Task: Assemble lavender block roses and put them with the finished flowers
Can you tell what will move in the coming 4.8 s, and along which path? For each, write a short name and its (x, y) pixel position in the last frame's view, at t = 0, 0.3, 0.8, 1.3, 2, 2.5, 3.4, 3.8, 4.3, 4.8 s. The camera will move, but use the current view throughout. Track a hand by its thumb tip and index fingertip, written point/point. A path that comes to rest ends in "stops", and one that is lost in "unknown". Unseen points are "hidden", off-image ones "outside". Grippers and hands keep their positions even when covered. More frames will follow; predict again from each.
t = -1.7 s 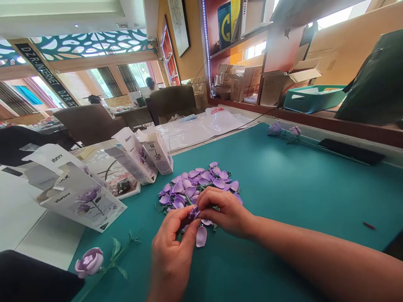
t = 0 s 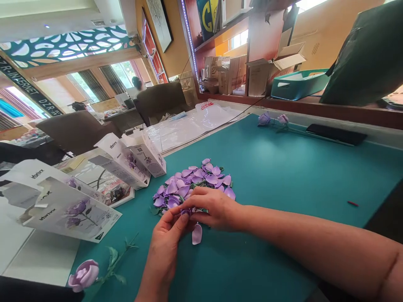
purple block rose base: (186, 212) (182, 213) (157, 210) (143, 208) (151, 207) (167, 212) (182, 216) stops
pale lavender rose bud core: hidden hidden hidden hidden hidden (193, 188) (187, 207) (187, 209) (187, 210) (183, 208)
left hand: (189, 212)/(186, 207) (190, 211)/(190, 210) (164, 210)/(159, 210) (142, 208)/(144, 208) (151, 208)/(152, 208) (164, 208)/(167, 202) (191, 217)/(188, 204) (191, 217)/(189, 206) (190, 218)/(189, 207) (190, 214)/(188, 207)
right hand: (190, 217)/(180, 211) (189, 218)/(181, 214) (202, 179)/(197, 179) (199, 188)/(193, 189) (190, 195)/(192, 196) (198, 192)/(190, 186) (187, 210)/(187, 209) (187, 212)/(186, 211) (189, 212)/(186, 212) (189, 209)/(184, 202)

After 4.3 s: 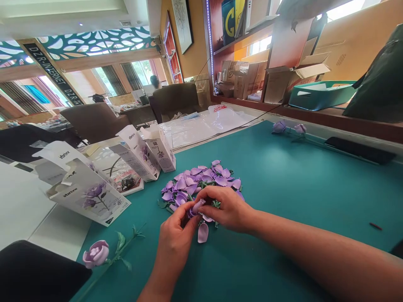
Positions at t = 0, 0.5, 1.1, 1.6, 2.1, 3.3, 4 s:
purple block rose base: (191, 213) (191, 212) (192, 213) (190, 209) (188, 206) (174, 201) (178, 203)
pale lavender rose bud core: (198, 206) (195, 203) (195, 205) (188, 199) (184, 197) (168, 193) (172, 194)
left hand: (200, 214)/(199, 204) (201, 210)/(198, 203) (202, 211)/(200, 204) (198, 209)/(193, 198) (195, 208)/(189, 196) (179, 203)/(177, 193) (184, 204)/(181, 194)
right hand: (200, 208)/(198, 207) (201, 204)/(196, 197) (201, 204)/(198, 206) (213, 184)/(209, 186) (217, 186)/(212, 190) (233, 207)/(226, 210) (219, 205)/(218, 203)

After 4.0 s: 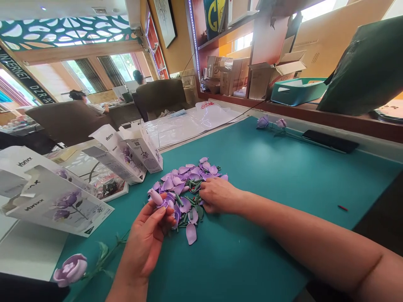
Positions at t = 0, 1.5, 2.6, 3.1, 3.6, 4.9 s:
purple block rose base: (162, 206) (175, 211) (177, 211) (178, 212) (173, 210) (167, 205)
pale lavender rose bud core: (156, 197) (172, 202) (177, 204) (179, 204) (174, 198) (161, 194)
lavender block petal: hidden (189, 199) (190, 203) (189, 204) (183, 205) (169, 199)
left hand: (168, 206)/(165, 196) (177, 207)/(178, 199) (182, 208)/(181, 203) (183, 209)/(181, 203) (179, 208)/(177, 198) (168, 207)/(165, 203)
right hand: (207, 203)/(206, 201) (186, 209)/(181, 199) (189, 211)/(188, 202) (189, 212)/(187, 204) (187, 207)/(187, 205) (218, 176)/(218, 175)

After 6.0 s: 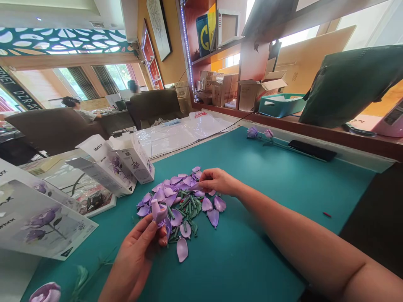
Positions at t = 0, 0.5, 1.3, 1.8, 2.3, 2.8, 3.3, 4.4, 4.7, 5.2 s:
purple block rose base: (160, 222) (159, 221) (160, 221) (160, 221) (161, 222) (160, 225) (160, 232) (165, 231) stops
pale lavender rose bud core: (156, 208) (154, 207) (154, 207) (155, 208) (157, 209) (156, 211) (159, 215) (164, 217) stops
lavender block petal: (161, 215) (160, 214) (160, 213) (161, 214) (162, 214) (160, 217) (161, 226) (156, 230) (155, 228) (153, 231)
lavender block petal: hidden hidden hidden hidden hidden (192, 183) (179, 208) (174, 218) (174, 220) (173, 223)
lavender block petal: (195, 186) (199, 218) stops
left hand: (161, 221)/(160, 214) (158, 220)/(159, 213) (159, 220)/(159, 215) (160, 220)/(160, 215) (158, 220)/(160, 214) (159, 221)/(165, 213) (162, 229)/(167, 215) (166, 230)/(171, 216) stops
right hand: (198, 184)/(200, 187) (208, 186)/(205, 186) (199, 195)/(200, 192) (201, 197)/(200, 197) (198, 198)/(200, 195) (197, 188)/(190, 189) (178, 214)/(184, 213) (176, 222)/(176, 224) stops

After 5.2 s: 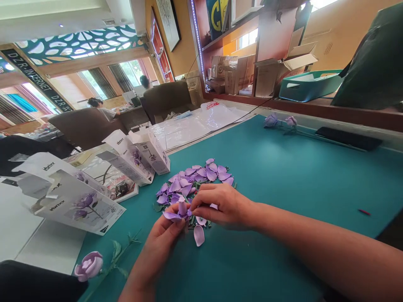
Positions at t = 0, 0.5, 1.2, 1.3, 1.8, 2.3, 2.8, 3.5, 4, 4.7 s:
purple block rose base: (185, 217) (186, 216) (186, 217) (184, 216) (187, 221) (189, 217) (155, 206) (152, 206) (151, 207) (155, 207)
pale lavender rose bud core: (182, 206) (184, 206) (185, 206) (183, 204) (189, 205) (188, 197) (147, 188) (146, 187) (146, 188) (150, 188)
lavender block petal: (172, 216) (175, 215) (176, 214) (174, 212) (177, 211) (161, 206) (144, 201) (143, 199) (142, 199) (146, 198)
lavender block petal: (190, 211) (190, 211) (190, 211) (191, 205) (194, 211) (193, 207) (153, 195) (151, 194) (151, 194) (155, 195)
left hand: (184, 216)/(187, 204) (184, 217)/(189, 205) (185, 216)/(188, 203) (183, 215)/(185, 203) (186, 216)/(189, 206) (184, 214)/(185, 206) (152, 206)/(156, 201) (148, 206)/(154, 202) (147, 206)/(154, 201) (151, 206)/(155, 202)
right hand: (194, 212)/(192, 214) (194, 212)/(192, 213) (192, 214)/(189, 212) (196, 200)/(191, 199) (197, 195)/(189, 196) (194, 202)/(195, 201) (201, 189)/(195, 191) (200, 220)/(187, 219) (209, 197)/(197, 194) (205, 191)/(204, 193)

